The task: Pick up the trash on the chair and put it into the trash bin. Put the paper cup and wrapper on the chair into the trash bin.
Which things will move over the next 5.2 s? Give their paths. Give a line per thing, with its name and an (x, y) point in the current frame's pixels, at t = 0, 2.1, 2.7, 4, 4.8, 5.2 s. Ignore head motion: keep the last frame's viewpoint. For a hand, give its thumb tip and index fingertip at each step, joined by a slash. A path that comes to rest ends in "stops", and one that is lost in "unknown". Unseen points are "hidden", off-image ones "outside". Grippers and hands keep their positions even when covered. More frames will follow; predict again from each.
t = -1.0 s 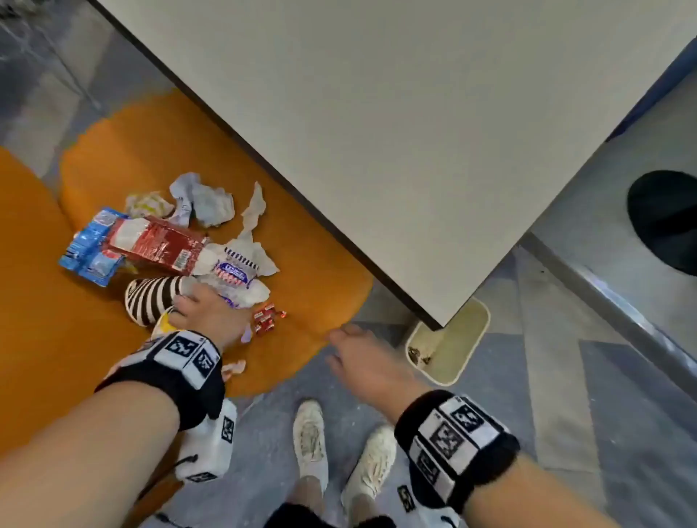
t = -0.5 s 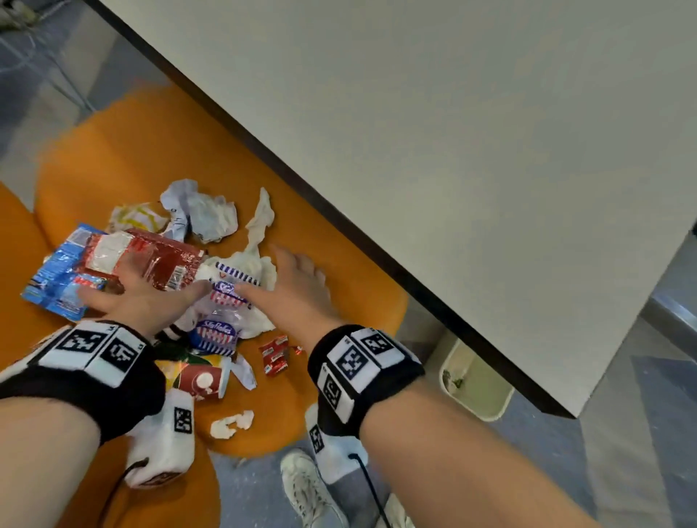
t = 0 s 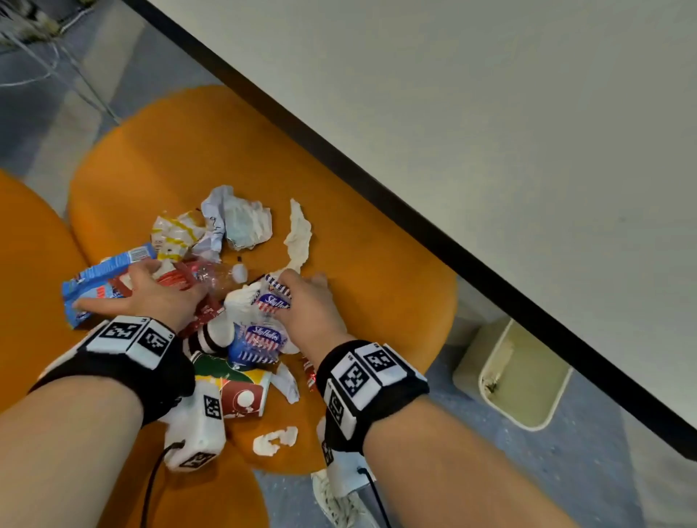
red wrapper and striped cup: (180, 292) (543, 310) (534, 381) hidden hidden hidden
cracker wrapper with white tissue: (265, 305) (567, 309) (545, 325) (505, 358) stops
left hand: (205, 282)/(159, 269) (593, 334)/(594, 315) (548, 357)/(531, 342) unknown
right hand: (276, 311)/(276, 280) (644, 321)/(644, 306) (604, 336)/(600, 324) unknown

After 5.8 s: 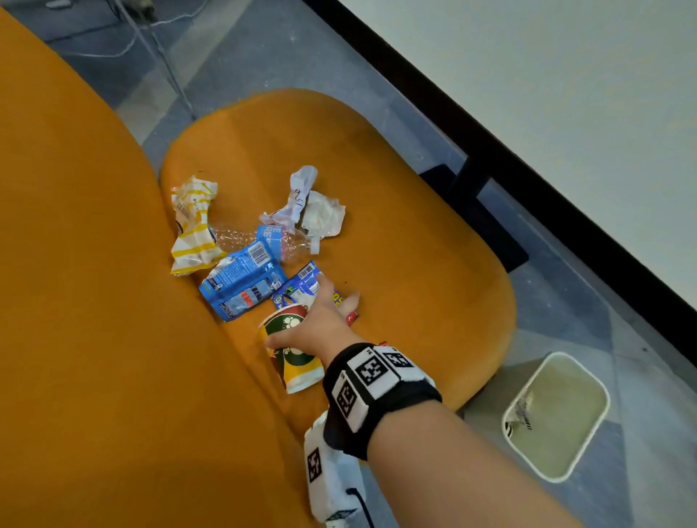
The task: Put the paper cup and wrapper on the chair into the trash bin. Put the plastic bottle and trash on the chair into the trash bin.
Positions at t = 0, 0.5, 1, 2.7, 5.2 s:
plastic bottle with blue and yellow wrappers: (248, 269) (248, 269) (248, 269) (248, 269) (592, 386)
small red wrapper with paper scrap: (375, 362) (375, 362) (375, 362) (375, 362) (656, 425)

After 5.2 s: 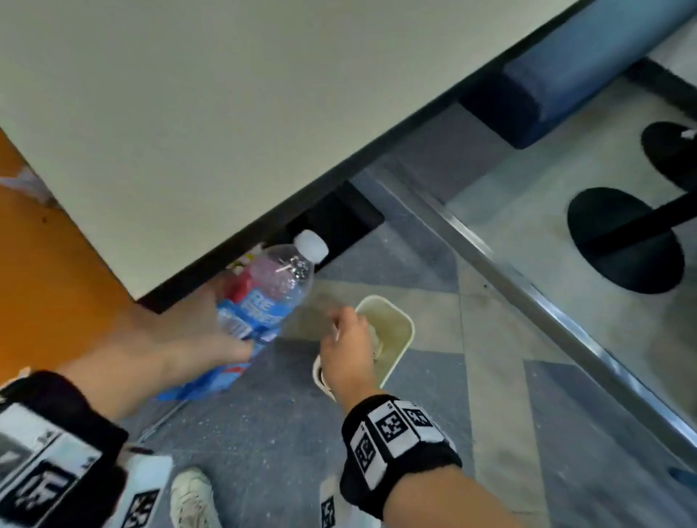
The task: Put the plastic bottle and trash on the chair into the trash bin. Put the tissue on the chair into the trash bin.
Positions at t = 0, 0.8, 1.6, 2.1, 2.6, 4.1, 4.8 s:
plastic bottle with blue and yellow wrappers: (259, 303) (380, 338) (371, 343) stops
small red wrapper with paper scrap: (335, 330) (416, 371) (383, 357) (330, 383) hidden hidden hidden
crumpled white tissue: (29, 185) (29, 185) (29, 185) (29, 185) (29, 185) (321, 358) (361, 367)
small white paper scrap: hidden hidden hidden hidden (17, 413) (345, 390) hidden
left hand: (266, 361)/(259, 325) (389, 356)/(376, 335) (338, 361)/(351, 358) outside outside (334, 381)/(335, 360) (382, 363)/(364, 354)
right hand: (336, 337)/(326, 315) (412, 379)/(404, 360) (363, 368)/(364, 346) (122, 377)/(121, 348) outside (349, 403)/(336, 386) (372, 368)/(367, 359)

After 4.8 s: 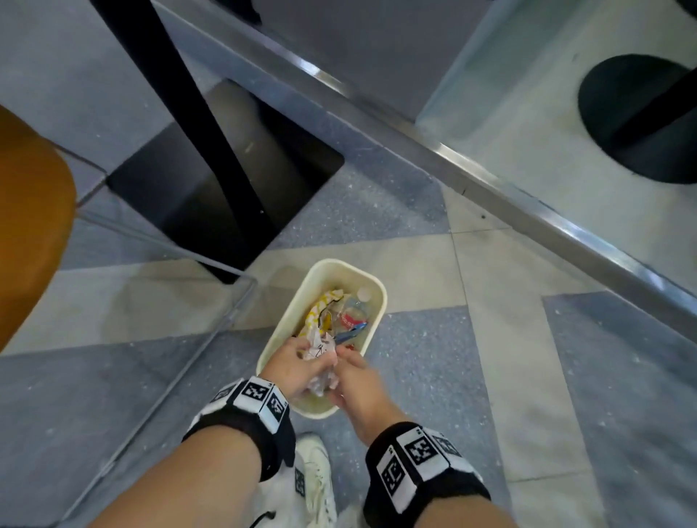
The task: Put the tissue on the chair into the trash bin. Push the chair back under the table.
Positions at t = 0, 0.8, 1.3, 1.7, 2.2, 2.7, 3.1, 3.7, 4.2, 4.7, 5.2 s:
left hand: (337, 353)/(317, 341) (317, 372)/(316, 358) (308, 378)/(317, 364) unknown
right hand: (326, 362)/(321, 348) (320, 374)/(310, 342) (327, 383)/(309, 354) unknown

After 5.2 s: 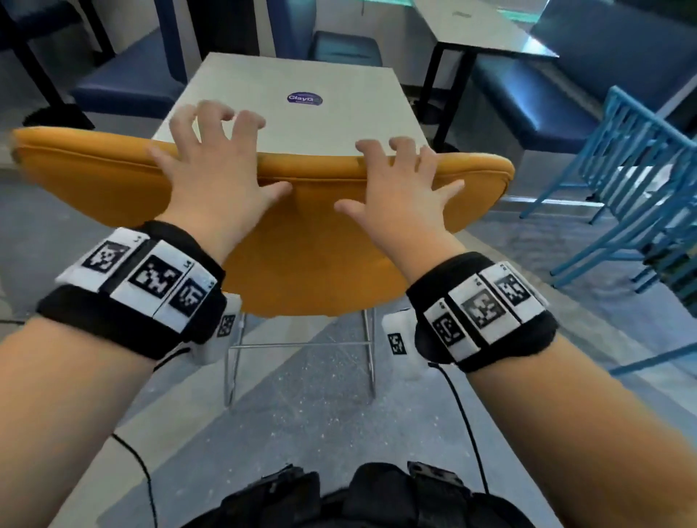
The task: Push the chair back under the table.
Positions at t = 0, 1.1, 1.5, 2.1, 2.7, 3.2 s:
orange chair: (300, 223) (287, 206) (290, 181) (298, 160) stops
left hand: (291, 178)/(261, 117) (258, 175)/(231, 136) (271, 142)/(245, 107) (287, 116)/(257, 85) (284, 108)/(260, 76) (284, 112)/(262, 81)
right hand: (337, 197)/(360, 137) (329, 190)/(334, 138) (332, 160)/(336, 111) (339, 133)/(341, 88) stops

